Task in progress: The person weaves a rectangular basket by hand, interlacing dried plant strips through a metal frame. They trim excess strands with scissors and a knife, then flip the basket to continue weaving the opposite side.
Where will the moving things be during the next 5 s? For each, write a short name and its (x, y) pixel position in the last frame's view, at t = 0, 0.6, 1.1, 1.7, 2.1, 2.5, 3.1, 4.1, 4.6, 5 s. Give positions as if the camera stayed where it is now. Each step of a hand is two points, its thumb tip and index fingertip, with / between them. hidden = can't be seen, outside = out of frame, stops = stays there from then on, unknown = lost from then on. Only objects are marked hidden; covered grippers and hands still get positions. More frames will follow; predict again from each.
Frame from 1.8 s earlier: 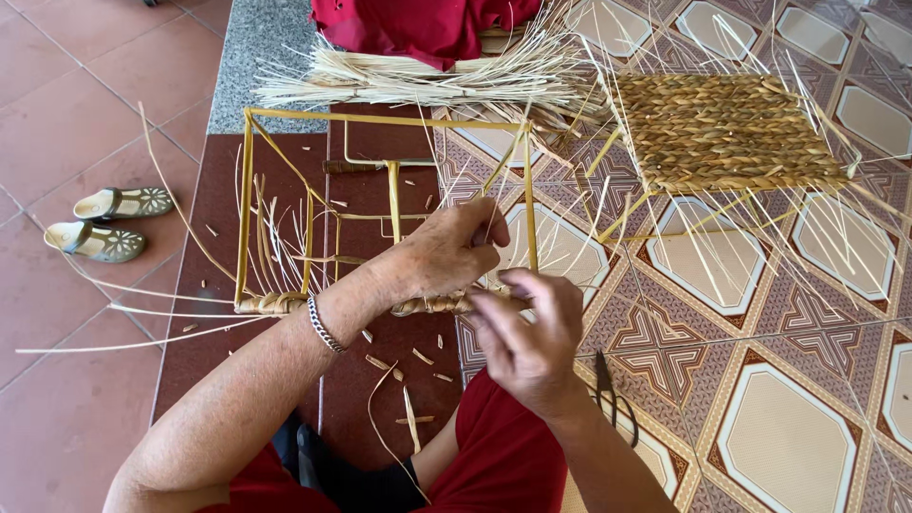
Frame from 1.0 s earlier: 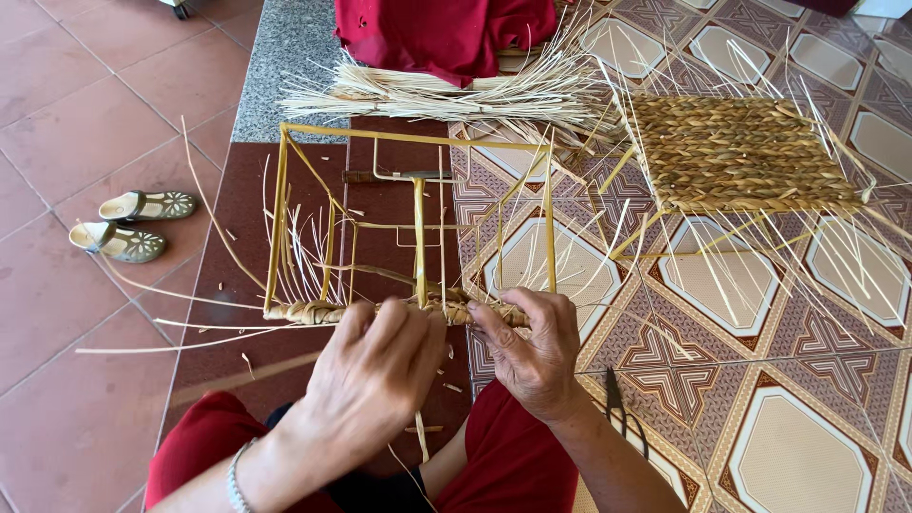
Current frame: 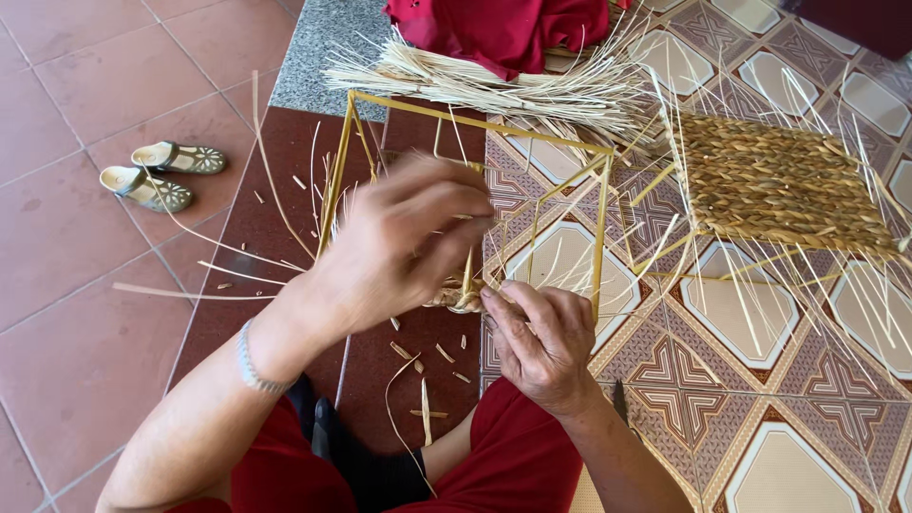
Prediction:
yellow metal basket frame with woven base: (470, 228) (469, 224) (471, 224) (476, 219) (480, 225) (478, 226) (472, 229) (489, 229) stops
left hand: (490, 229)/(489, 213) (362, 300)/(372, 289) (359, 308)/(374, 310) (420, 289)/(428, 241) (444, 279)/(454, 223) (421, 255)/(420, 197) (343, 298)/(338, 280) (426, 284)/(430, 273) (421, 258)/(412, 258) (423, 251)/(412, 249)
right hand: (493, 312)/(487, 292) (485, 306)/(480, 286) (436, 301)/(461, 285) (452, 286)/(461, 283) (444, 321)/(436, 302) (446, 306)/(448, 282) (433, 297)/(450, 280) (426, 293)/(459, 289) (436, 291)/(456, 291) (517, 329)/(532, 331)

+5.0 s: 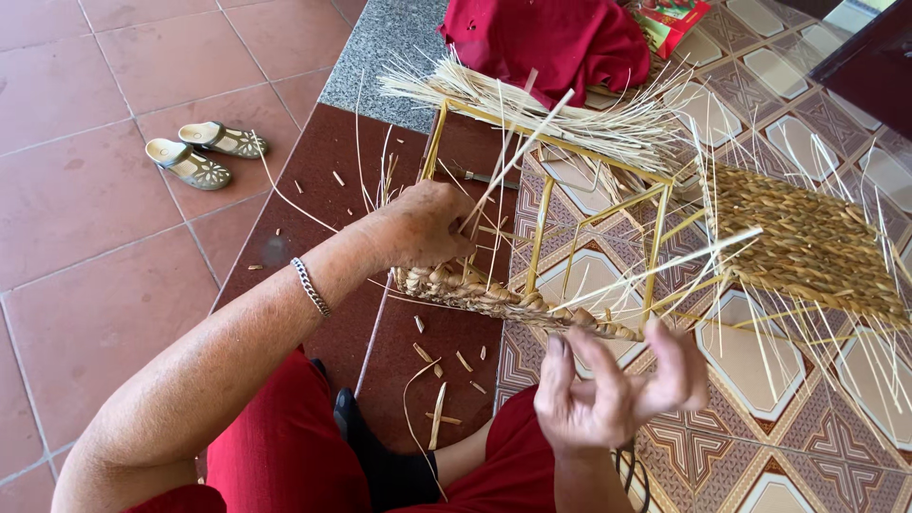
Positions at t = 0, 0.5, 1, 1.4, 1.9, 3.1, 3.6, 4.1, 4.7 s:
yellow metal basket frame with woven base: (530, 239) (529, 238) (533, 229) (531, 239) (534, 244) (531, 249) (525, 244) (515, 251) (524, 238)
left hand: (469, 249)/(458, 246) (471, 228)/(473, 226) (439, 233)/(414, 166) (431, 257)/(404, 215) (444, 242)/(425, 213) (477, 315)/(461, 292) (483, 280)/(469, 271) (468, 291)/(433, 306) (486, 236)/(467, 203)
right hand: (567, 330)/(584, 332) (430, 275)/(449, 253) (437, 254)/(453, 248) (542, 311)/(551, 311) (541, 303)/(556, 286) (541, 328)/(553, 313) (518, 330)/(528, 299) (501, 344)/(535, 328) (638, 351)/(651, 350)

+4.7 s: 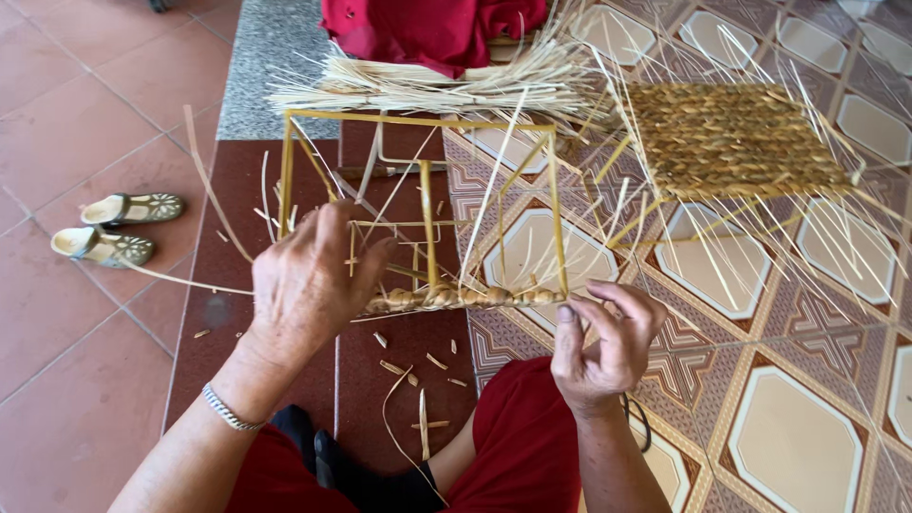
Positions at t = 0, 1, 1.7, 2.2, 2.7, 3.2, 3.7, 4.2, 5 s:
yellow metal basket frame with woven base: (420, 228) (417, 230) (414, 232) (407, 232) (400, 221) (421, 223) (337, 198) (190, 223) (221, 292)
left hand: (383, 237)/(353, 210) (490, 293)/(495, 246) (487, 275)/(489, 242) (475, 256)/(476, 204) (491, 240)/(462, 248) (559, 297)/(526, 268) (415, 187)/(380, 191) outside (188, 446)/(212, 402)
right hand: (563, 305)/(573, 300) (514, 293)/(527, 274) (499, 289)/(504, 264) (493, 290)/(505, 273) (547, 330)/(542, 331) (502, 336)/(498, 338) (491, 298)/(482, 300) (459, 200)/(427, 186) (191, 370)/(174, 327)

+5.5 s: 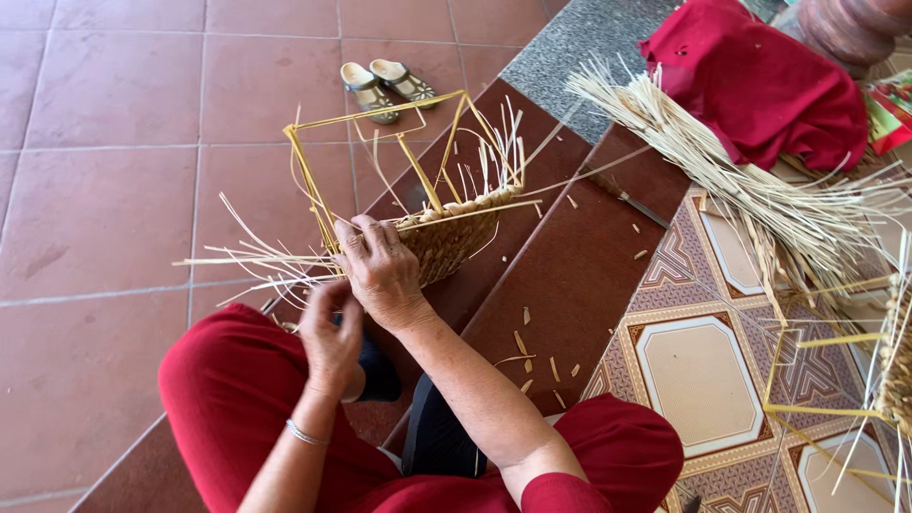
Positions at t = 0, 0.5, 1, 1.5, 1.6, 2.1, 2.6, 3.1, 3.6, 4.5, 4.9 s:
yellow metal basket frame with woven base: (416, 200) (403, 217) (427, 224) (428, 202) (426, 192) (431, 203) (421, 196) (410, 194) (414, 205) (408, 190) (396, 181)
left hand: (352, 294)/(346, 278) (344, 238)/(348, 243) (369, 243)/(348, 237) (385, 238)/(376, 233) (386, 238)/(375, 226) (388, 231)/(389, 225) (400, 223)/(392, 227) (381, 220)/(369, 226) (373, 211)/(330, 169) (406, 234)/(386, 224) (402, 229)/(402, 193)
right hand: (336, 252)/(339, 213) (438, 272)/(439, 260) (460, 280)/(460, 251) (427, 250)/(420, 244) (396, 259)/(391, 245) (389, 192)/(392, 198) (374, 182)/(367, 176) (416, 242)/(415, 228) (414, 233)/(413, 200) (411, 219)/(410, 212) (416, 208)/(415, 205)

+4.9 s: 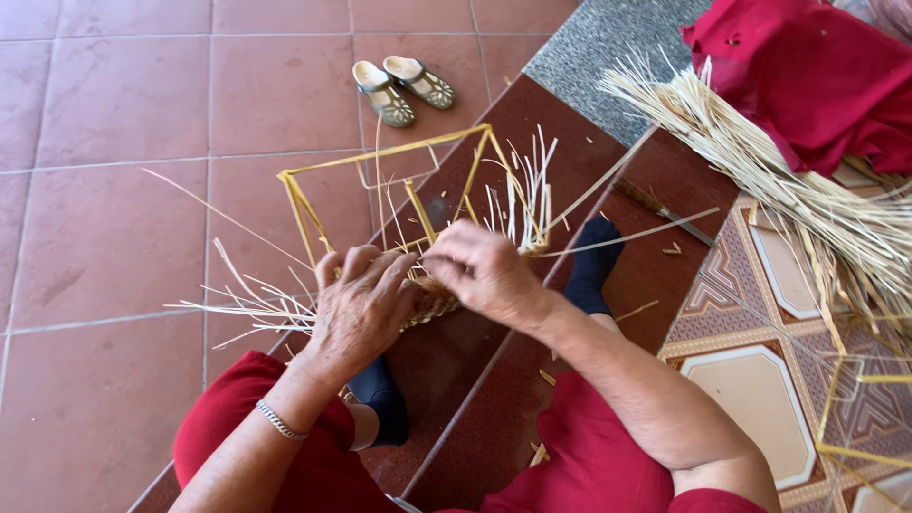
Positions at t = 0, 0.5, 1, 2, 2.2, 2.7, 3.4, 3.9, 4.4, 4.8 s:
yellow metal basket frame with woven base: (406, 235) (406, 234) (407, 236) (423, 249) (425, 266) (426, 290) (421, 290) (421, 261) (409, 237) (419, 232)
left hand: (411, 289)/(412, 252) (408, 287)/(423, 260) (439, 295)/(453, 263) (441, 326)/(461, 302) (443, 348)/(468, 319) (453, 390)/(477, 355) (454, 390)/(473, 357) (451, 347)/(467, 306) (470, 261)/(466, 254) (480, 272)/(474, 270)
right hand: (428, 266)/(426, 262) (522, 261)/(520, 252) (472, 237)/(471, 239) (544, 298)/(553, 289) (540, 296)/(547, 288) (523, 305)/(534, 288) (484, 320)/(461, 305) (521, 278)/(520, 245) (529, 253)/(527, 227) (527, 248)/(531, 225)

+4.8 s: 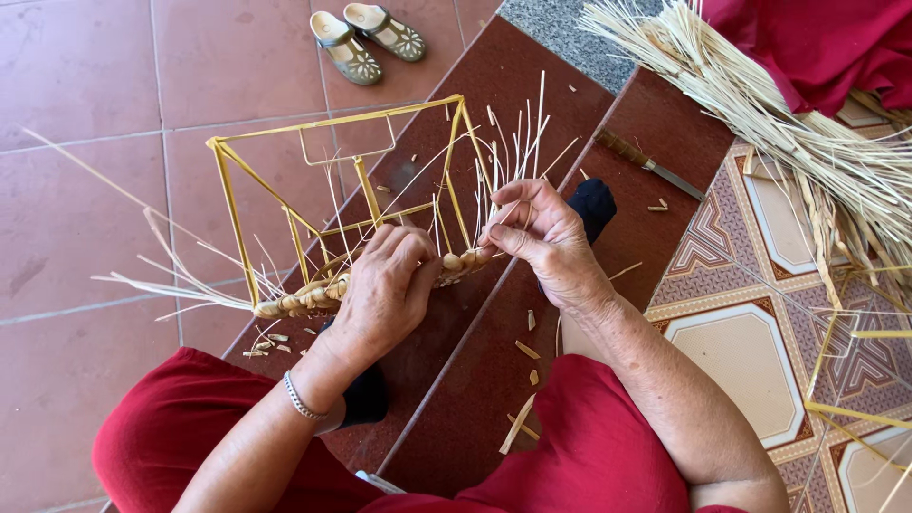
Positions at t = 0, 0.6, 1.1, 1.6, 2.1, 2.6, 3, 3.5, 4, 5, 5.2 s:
yellow metal basket frame with woven base: (363, 221) (363, 233) (355, 226) (348, 210) (355, 211) (357, 213) (352, 205) (356, 218) (367, 222) (390, 195) (405, 184)
left hand: (439, 262)/(429, 261) (428, 262)/(428, 234) (466, 265)/(454, 253) (453, 235)/(443, 237) (450, 224)/(440, 232) (462, 226)/(447, 227) (464, 236)/(449, 231) (463, 220)/(452, 229) (405, 282)/(371, 225) (285, 241)/(286, 243) (281, 225)/(298, 236)
right hand: (494, 228)/(497, 200) (463, 207)/(448, 202) (470, 208)/(461, 197) (490, 241)/(485, 225) (474, 219)/(479, 213) (463, 218)/(469, 173) (460, 203)/(467, 187) (465, 236)/(465, 218) (458, 242)/(470, 235) (518, 100)/(517, 90) (538, 53)/(541, 39)

